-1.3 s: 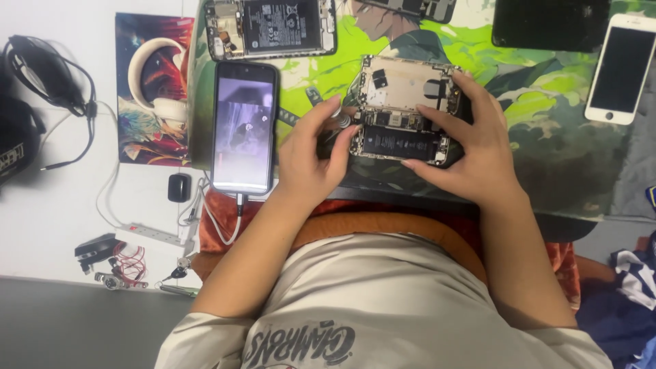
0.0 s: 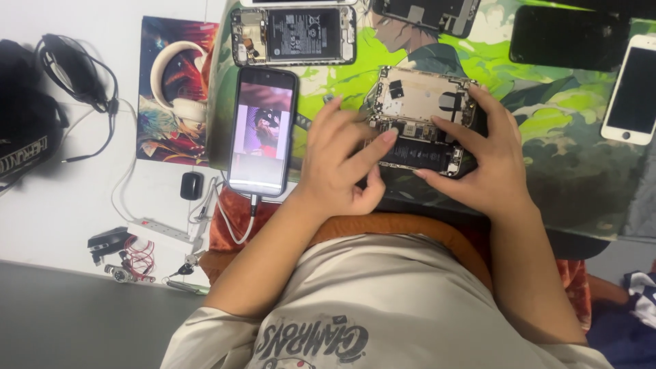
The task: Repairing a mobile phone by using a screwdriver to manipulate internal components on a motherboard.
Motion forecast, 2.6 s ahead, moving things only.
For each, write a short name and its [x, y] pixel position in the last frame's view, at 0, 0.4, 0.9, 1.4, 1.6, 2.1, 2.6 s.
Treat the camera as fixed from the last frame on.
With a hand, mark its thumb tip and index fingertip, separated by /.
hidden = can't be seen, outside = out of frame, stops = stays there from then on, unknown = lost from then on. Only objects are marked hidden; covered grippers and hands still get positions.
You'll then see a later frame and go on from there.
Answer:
silver precision screwdriver: hidden hidden [349, 118] [351, 122] [343, 116] [344, 108] [406, 87]
left hand: [373, 164]/[394, 135] [368, 163]/[390, 139] [359, 131]/[341, 101] [365, 137]/[342, 103] [355, 127]/[327, 96] [354, 121]/[330, 87] [411, 101]/[401, 59]
right hand: [420, 169]/[435, 122] [420, 169]/[434, 121] [419, 170]/[435, 119] [375, 142]/[379, 143] [398, 133]/[402, 132] [451, 116]/[454, 96] [426, 170]/[448, 123]

